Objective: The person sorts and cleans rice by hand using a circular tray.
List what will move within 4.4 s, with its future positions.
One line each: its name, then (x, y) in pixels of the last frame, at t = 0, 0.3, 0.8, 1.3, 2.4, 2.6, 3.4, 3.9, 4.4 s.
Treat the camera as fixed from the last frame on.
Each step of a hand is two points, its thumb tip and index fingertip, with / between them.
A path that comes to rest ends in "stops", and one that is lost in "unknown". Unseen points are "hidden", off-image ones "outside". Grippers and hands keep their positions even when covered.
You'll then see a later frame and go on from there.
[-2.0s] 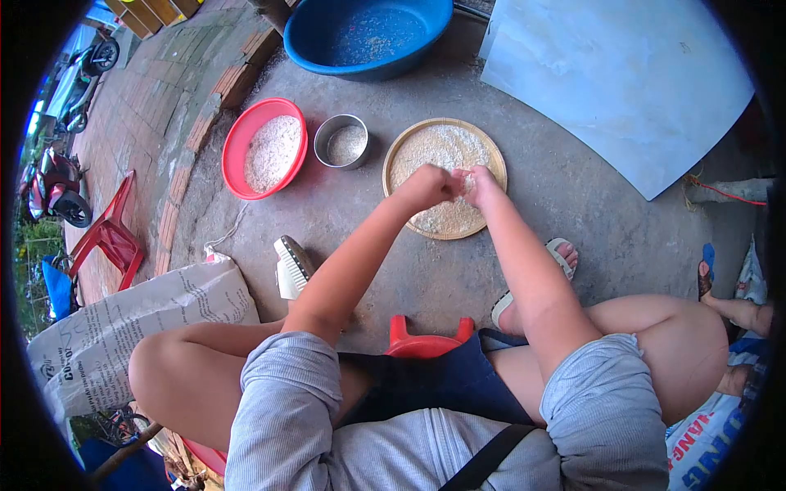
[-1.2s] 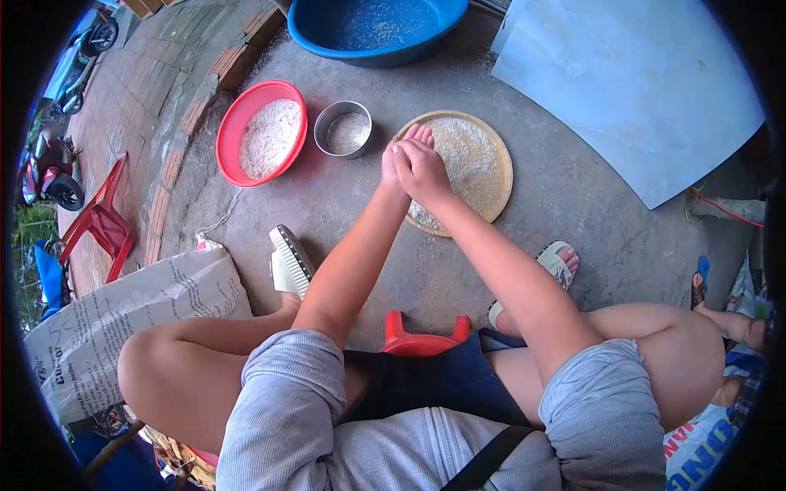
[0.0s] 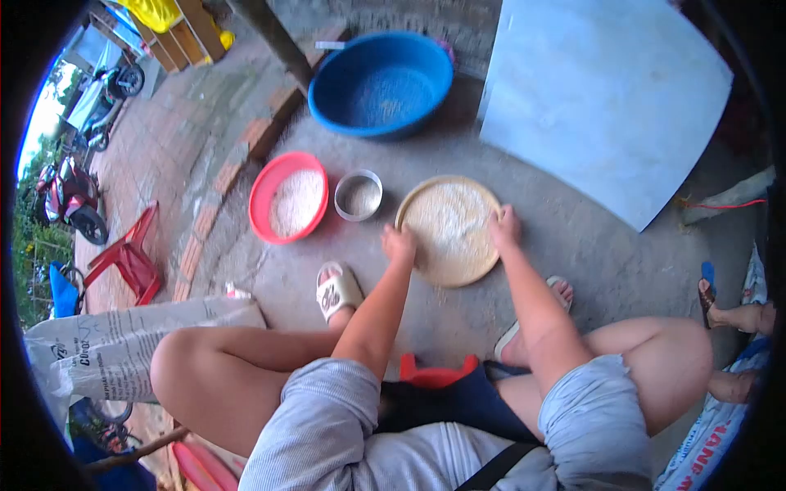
round woven bamboo tray of rice: (451, 231) (501, 181) (436, 50) (416, 105) (376, 119) (387, 111) (458, 86) (388, 114) (384, 129)
left hand: (404, 225)/(391, 225) (441, 151)/(430, 151) (332, 32)/(336, 34) (338, 86)/(344, 85) (433, 137)/(448, 124) (423, 155)/(438, 145) (338, 135)/(341, 130) (320, 73)/(338, 92) (315, 110)/(322, 111)
right hand: (494, 211)/(502, 210) (561, 166)/(566, 173) (523, 25)/(520, 40) (500, 77)/(499, 84) (468, 74)/(455, 91) (475, 75)/(462, 89) (523, 80)/(518, 91) (466, 78)/(456, 93) (458, 86)/(449, 97)

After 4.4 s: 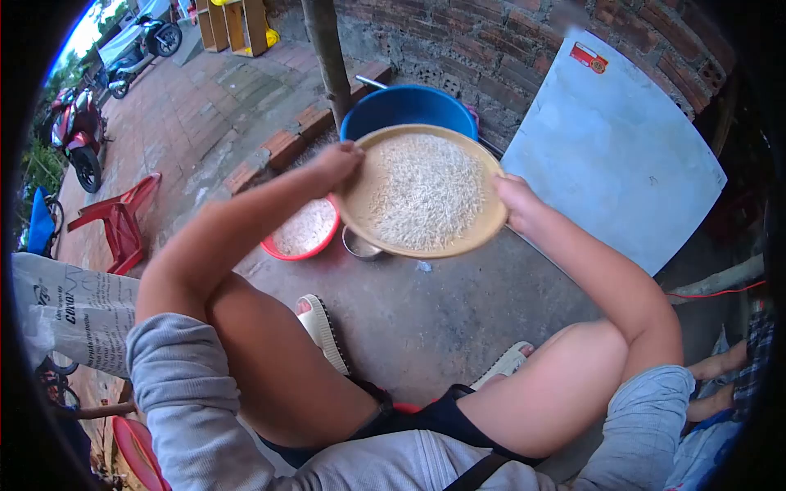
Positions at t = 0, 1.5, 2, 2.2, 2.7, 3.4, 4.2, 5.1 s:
round woven bamboo tray of rice: (421, 191) (420, 193) (398, 195) (404, 200) (416, 196) (398, 192) (423, 195) (458, 195)
left hand: (361, 152)/(364, 154) (370, 169)/(355, 159) (347, 163)/(340, 167) (350, 177)/(339, 178) (341, 160)/(341, 171) (331, 152)/(335, 161) (351, 155)/(354, 165) (387, 160)/(386, 171)
right hand: (490, 171)/(479, 177) (473, 174)/(471, 177) (447, 188)/(473, 167) (449, 191)/(473, 173) (480, 158)/(472, 170) (472, 166)/(469, 176) (489, 169)/(485, 177) (510, 169)/(503, 180)

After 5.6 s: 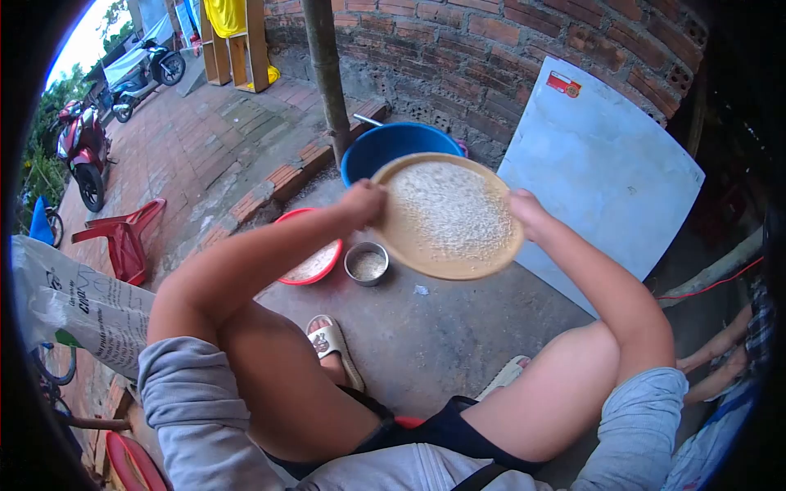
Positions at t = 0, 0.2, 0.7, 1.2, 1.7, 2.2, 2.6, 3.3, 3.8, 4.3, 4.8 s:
round woven bamboo tray of rice: (447, 216) (423, 206) (449, 210) (461, 217) (460, 212) (458, 240) (441, 307) stops
left hand: (385, 190)/(380, 195) (364, 169)/(363, 175) (379, 184)/(381, 187) (401, 176)/(394, 178) (390, 183)/(383, 198) (418, 219)/(407, 219) (405, 293)/(399, 288) (456, 294)/(462, 283) (449, 295)/(449, 291) (449, 276)/(450, 274) (430, 294)/(424, 278)
right hand: (503, 188)/(495, 199) (493, 186)/(490, 196) (511, 188)/(510, 194) (513, 204)/(511, 213) (519, 191)/(523, 203) (507, 230)/(511, 232) (483, 294)/(485, 292) (482, 295)/(486, 290) (473, 271)/(468, 273) (447, 278)/(437, 273) (445, 274)/(434, 273)

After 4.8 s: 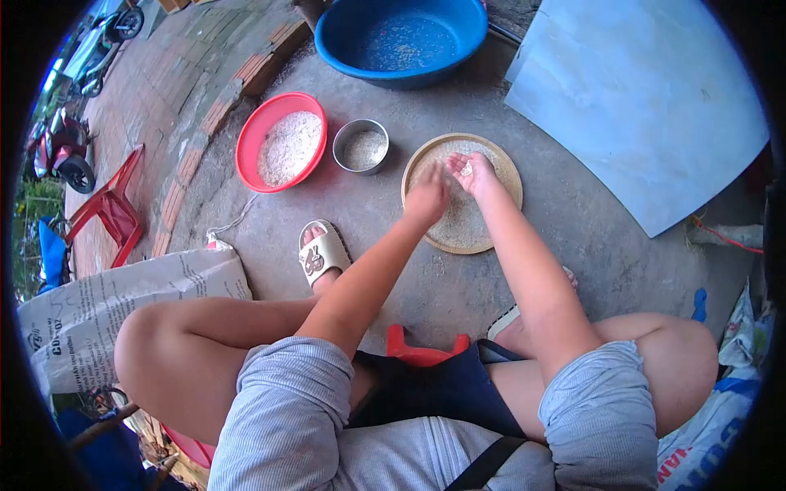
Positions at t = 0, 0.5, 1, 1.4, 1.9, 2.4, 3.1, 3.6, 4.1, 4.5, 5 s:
left hand: (447, 183)/(439, 161) (451, 215)/(445, 190) (453, 211)/(450, 182) (430, 167)/(438, 168) (426, 159)/(442, 164) (436, 168)/(449, 172) (433, 170)/(444, 175) (418, 170)/(431, 172) (425, 166)/(436, 169) (436, 168)/(448, 172) (425, 170)/(438, 172)
right hand: (466, 154)/(452, 154) (393, 97)/(392, 129) (486, 168)/(486, 158) (474, 207)/(475, 199) (467, 189)/(471, 176) (442, 182)/(442, 177) (448, 184)/(448, 178) (462, 218)/(462, 210) (477, 194)/(480, 181) (456, 181)/(455, 177) (490, 197)/(490, 188)

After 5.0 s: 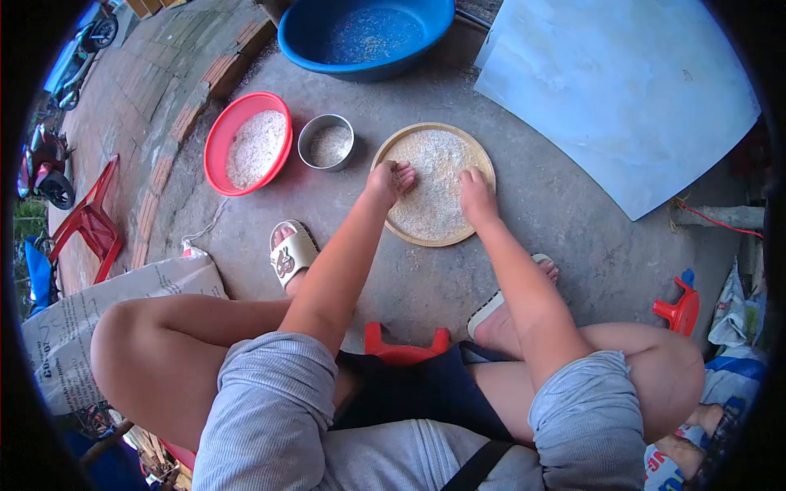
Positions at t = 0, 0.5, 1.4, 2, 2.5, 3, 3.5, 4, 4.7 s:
left hand: (393, 162)/(407, 164) (397, 152)/(411, 154) (401, 151)/(414, 153) (333, 120)/(326, 125) (430, 192)/(438, 179) (450, 170)/(450, 161) (441, 222)/(441, 216) (454, 187)/(454, 180) (472, 181)/(471, 175)
right hand: (462, 187)/(461, 177) (438, 161)/(436, 143) (414, 170)/(413, 157) unknown

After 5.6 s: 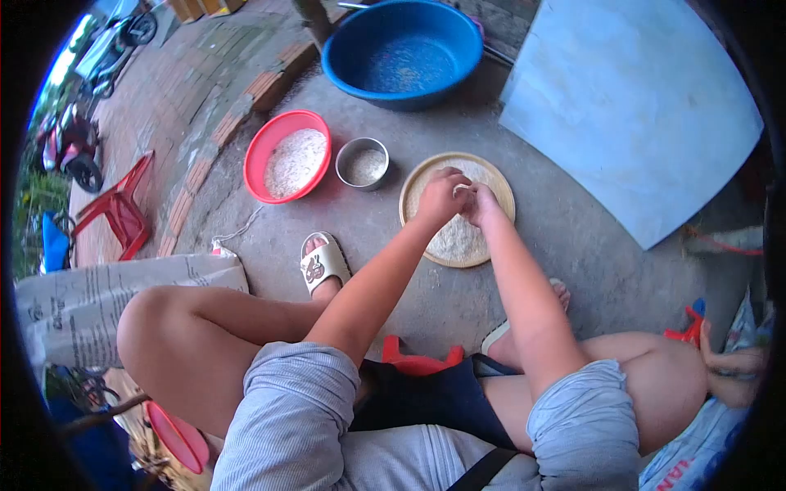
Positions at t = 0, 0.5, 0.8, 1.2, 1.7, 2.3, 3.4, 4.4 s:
round woven bamboo tray of rice: (457, 210) (457, 210) (461, 212) (463, 122) outside (661, 69) (407, 133) (345, 138)
left hand: (467, 187)/(466, 177) (362, 201)/(362, 202) (409, 204)/(400, 201) (388, 93)/(376, 94) outside outside (315, 92)/(327, 95) (274, 99)/(286, 99)
right hand: (472, 182)/(460, 187) (430, 152)/(442, 143) (507, 203)/(516, 194) (541, 111)/(548, 111) outside unknown

